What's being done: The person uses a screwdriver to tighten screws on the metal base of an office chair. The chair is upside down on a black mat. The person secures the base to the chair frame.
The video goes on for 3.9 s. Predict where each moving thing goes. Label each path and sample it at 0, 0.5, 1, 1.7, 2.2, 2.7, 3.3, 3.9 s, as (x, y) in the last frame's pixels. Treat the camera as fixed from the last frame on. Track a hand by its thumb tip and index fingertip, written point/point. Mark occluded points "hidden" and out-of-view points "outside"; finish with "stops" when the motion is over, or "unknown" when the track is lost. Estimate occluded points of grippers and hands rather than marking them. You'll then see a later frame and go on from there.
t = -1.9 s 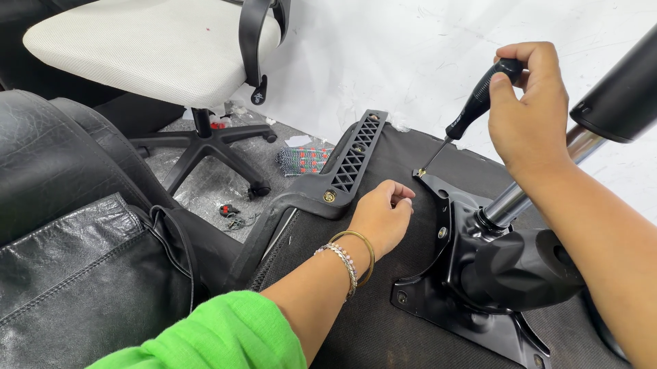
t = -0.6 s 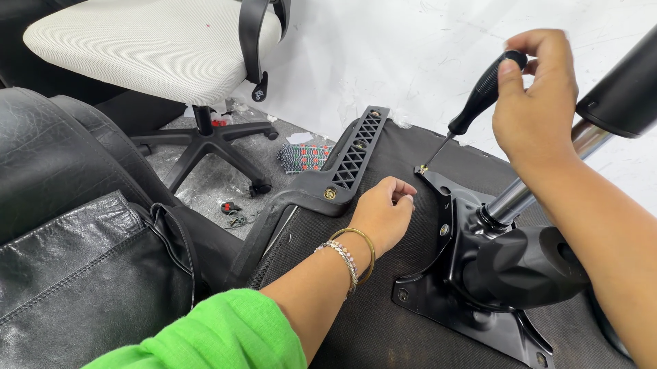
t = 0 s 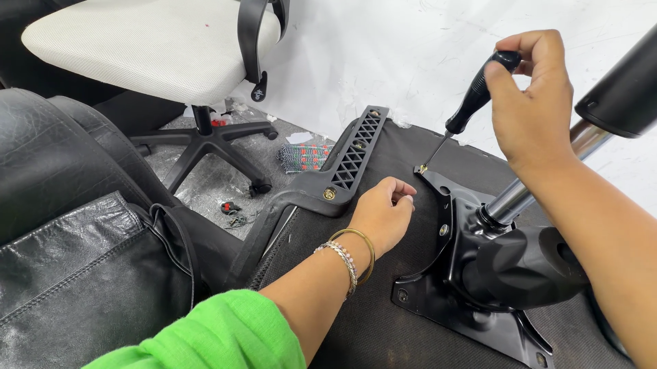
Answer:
left hand: (407, 201)/(410, 197) (408, 202)/(411, 197) (407, 202)/(410, 197) (404, 200)/(409, 196) (420, 162)/(413, 156) (415, 165)/(409, 159) (419, 166)/(416, 167) (424, 165)/(412, 158)
right hand: (490, 70)/(505, 51) (494, 68)/(512, 47) (485, 66)/(508, 57) (491, 73)/(518, 52) (488, 64)/(513, 44) (478, 73)/(507, 51) (487, 74)/(512, 45) (510, 67)/(531, 39)

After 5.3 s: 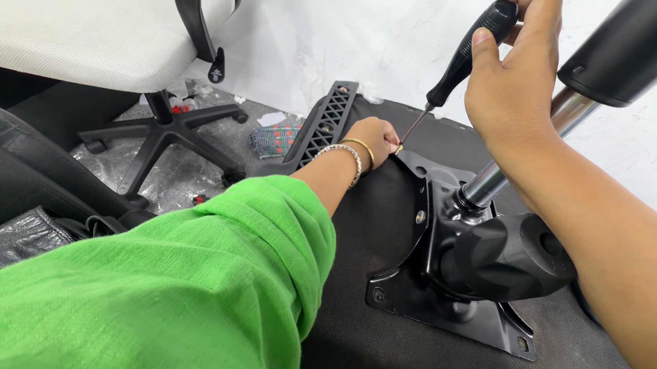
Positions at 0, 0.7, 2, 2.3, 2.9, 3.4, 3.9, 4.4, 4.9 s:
right hand: (478, 38)/(503, 1) (482, 41)/(499, 9) (460, 44)/(479, 10) (463, 46)/(484, 4) (455, 43)/(490, 10) (455, 44)/(493, 3) (461, 40)/outside (466, 39)/(488, 7) (472, 42)/(495, 6)

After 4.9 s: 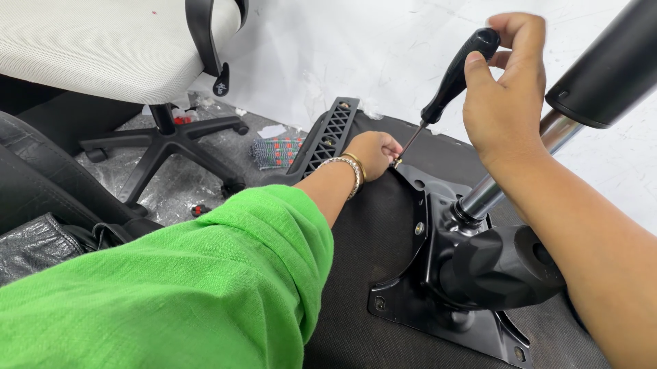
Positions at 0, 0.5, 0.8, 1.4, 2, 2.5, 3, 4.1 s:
right hand: (468, 60)/(489, 28) (474, 57)/(492, 28) (465, 55)/(488, 26) (468, 59)/(491, 27) (456, 60)/(490, 30) (455, 58)/(483, 31) (469, 57)/(490, 29) (464, 60)/(487, 29)

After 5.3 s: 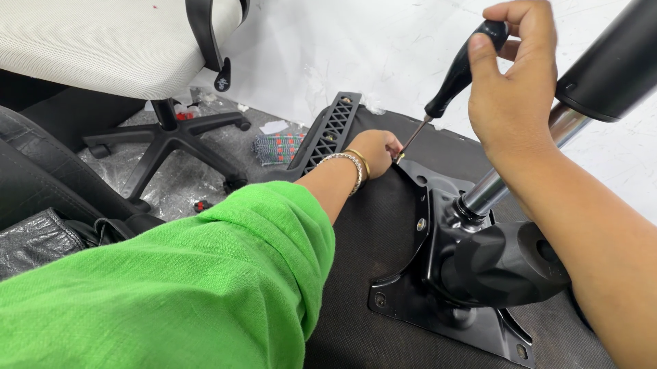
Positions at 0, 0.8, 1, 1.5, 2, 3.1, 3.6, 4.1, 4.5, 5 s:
left hand: (383, 158)/(399, 153) (391, 152)/(401, 151) (394, 154)/(403, 151) (399, 156)/(402, 152) stops
right hand: (475, 44)/(489, 21) (463, 42)/(484, 20) (479, 44)/(498, 13) (475, 45)/(489, 15) (483, 42)/(492, 17) (466, 40)/(489, 4) (466, 34)/(492, 3) (472, 42)/(491, 9) stops

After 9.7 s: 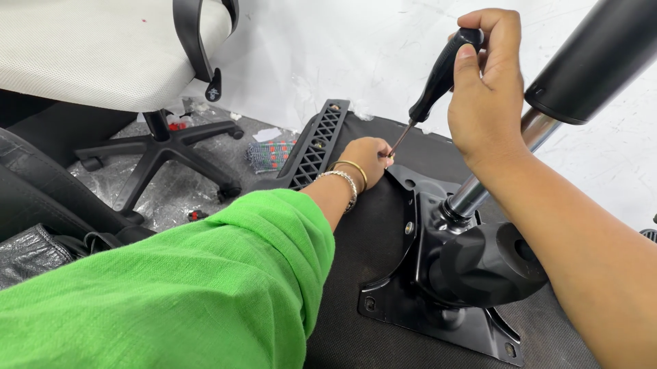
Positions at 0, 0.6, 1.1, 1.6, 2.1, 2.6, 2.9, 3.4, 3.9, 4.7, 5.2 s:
right hand: (457, 53)/(463, 28) (443, 56)/(463, 32) (433, 59)/(456, 34) (427, 60)/(467, 31) (437, 63)/(475, 22) (445, 57)/(469, 26) (450, 51)/(466, 27) (450, 45)/(469, 24) (438, 51)/(474, 29) (451, 44)/(469, 27) (446, 47)/(471, 27)

